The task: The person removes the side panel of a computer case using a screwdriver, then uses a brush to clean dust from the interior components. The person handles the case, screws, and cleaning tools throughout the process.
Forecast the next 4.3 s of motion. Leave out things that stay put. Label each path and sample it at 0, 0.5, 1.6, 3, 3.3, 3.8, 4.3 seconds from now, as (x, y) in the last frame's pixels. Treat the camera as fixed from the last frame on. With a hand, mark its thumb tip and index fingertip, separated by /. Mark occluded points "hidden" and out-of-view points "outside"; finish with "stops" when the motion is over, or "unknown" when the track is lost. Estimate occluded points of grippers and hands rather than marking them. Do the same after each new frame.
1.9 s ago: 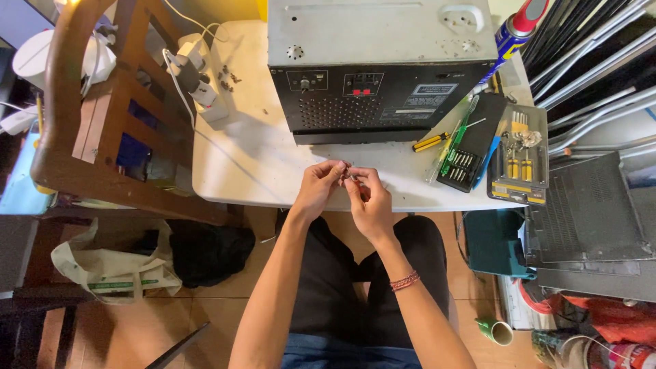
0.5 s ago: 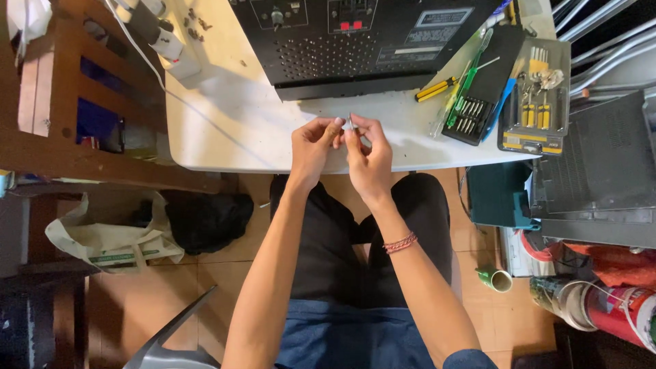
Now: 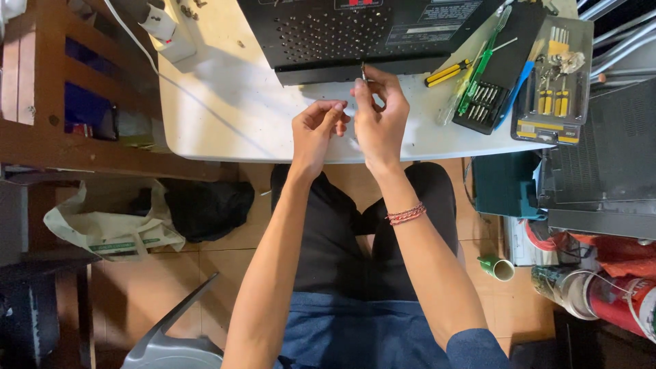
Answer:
right hand: (358, 84)/(364, 72) (364, 75)/(367, 67) (377, 79)/(361, 82) (375, 79)/(367, 94) (370, 78)/(366, 93) (375, 78)/(371, 88) (375, 75)/(364, 94)

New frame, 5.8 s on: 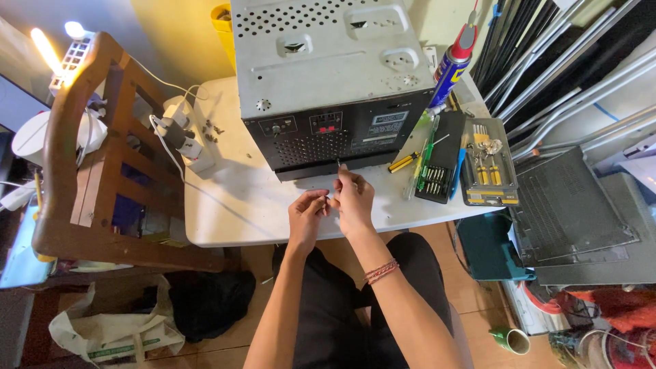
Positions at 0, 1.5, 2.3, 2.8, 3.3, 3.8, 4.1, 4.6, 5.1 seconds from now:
red-handled screwdriver: (341, 175) (339, 178) (339, 173) (336, 169) (335, 164) stops
right hand: (342, 168)/(340, 179) (340, 163)/(338, 174) (333, 165)/(339, 167) (339, 158)/(337, 167) (337, 155)/(335, 164) (334, 150)/(335, 157) (344, 153)/(336, 158) (337, 153)/(335, 164) (328, 150)/(336, 153)

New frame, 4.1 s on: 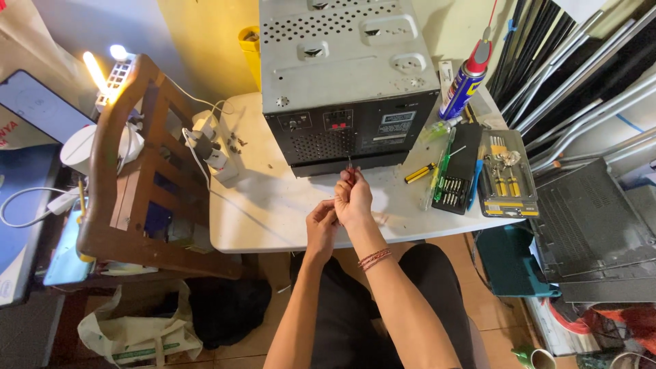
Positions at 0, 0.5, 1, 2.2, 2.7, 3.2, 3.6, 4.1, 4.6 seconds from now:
red-handled screwdriver: (351, 173) (351, 173) (350, 174) (354, 177) (354, 179) (453, 180) (497, 189) (506, 188) (497, 189)
left hand: (336, 208)/(342, 202) (339, 208)/(343, 205) (338, 209)/(342, 206) (338, 212)/(343, 209) (339, 211)/(345, 208) (332, 214)/(336, 210) (327, 213)/(331, 209) stops
right hand: (358, 167)/(350, 172) (351, 168)/(349, 178) (342, 164)/(350, 167) (346, 168)/(351, 171) (354, 168)/(354, 170) (446, 172)/(447, 169) (489, 184)/(497, 177) (497, 185)/(507, 175) (427, 176)/(432, 167)

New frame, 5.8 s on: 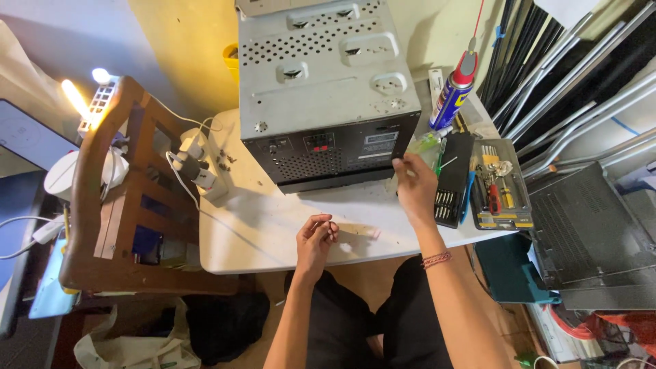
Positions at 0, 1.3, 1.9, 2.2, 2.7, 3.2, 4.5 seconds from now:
grey and black metal computer case: (326, 92) (309, 99) (333, 96) (331, 96) (319, 93) (325, 100) (325, 100)
left hand: (325, 222)/(330, 219) (284, 189)/(268, 182) (278, 176)/(269, 162) (317, 215)/(286, 184) (289, 192)/(272, 173) (348, 221)/(344, 208) (345, 226)/(344, 218)
right hand: (394, 161)/(399, 158) (356, 194)/(357, 191) (326, 215)/(330, 212) (320, 217)/(326, 214) (333, 213)/(327, 206) (464, 214)/(470, 208) (459, 208)/(469, 199)

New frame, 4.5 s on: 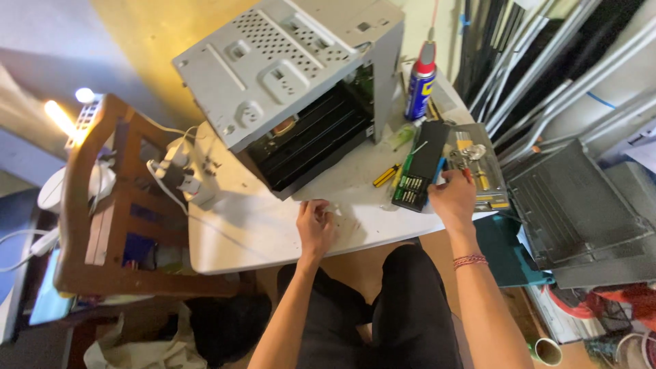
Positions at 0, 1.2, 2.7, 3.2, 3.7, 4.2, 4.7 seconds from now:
blue-handled brush: (441, 167) (374, 119) (320, 146) (310, 158) (290, 171) (292, 149) (300, 160)
left hand: (325, 211)/(323, 203) (298, 213)/(299, 211) stops
right hand: (433, 185)/(443, 176) (379, 125)/(378, 120) (322, 141)/(323, 141) (300, 155)/(299, 158) (291, 162)/(288, 169) (299, 155)/(294, 152) (312, 147)/(305, 154)

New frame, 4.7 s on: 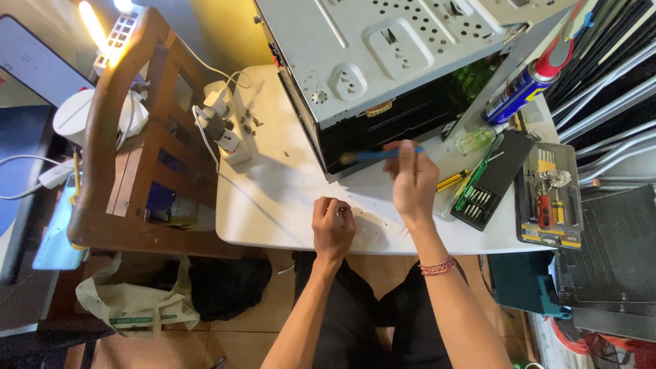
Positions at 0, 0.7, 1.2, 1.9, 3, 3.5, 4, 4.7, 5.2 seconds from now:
blue-handled brush: (379, 155) (432, 147) (446, 137) (423, 146) (426, 145) (442, 140) (439, 114) (438, 122) (471, 109)
right hand: (399, 143)/(383, 146) (486, 159)/(453, 148) (484, 165)/(453, 146) (469, 171)/(442, 153) (463, 168)/(437, 156) (473, 165)/(444, 148) (470, 140)/(443, 122) (455, 150)/(441, 128) (479, 136)/(466, 111)

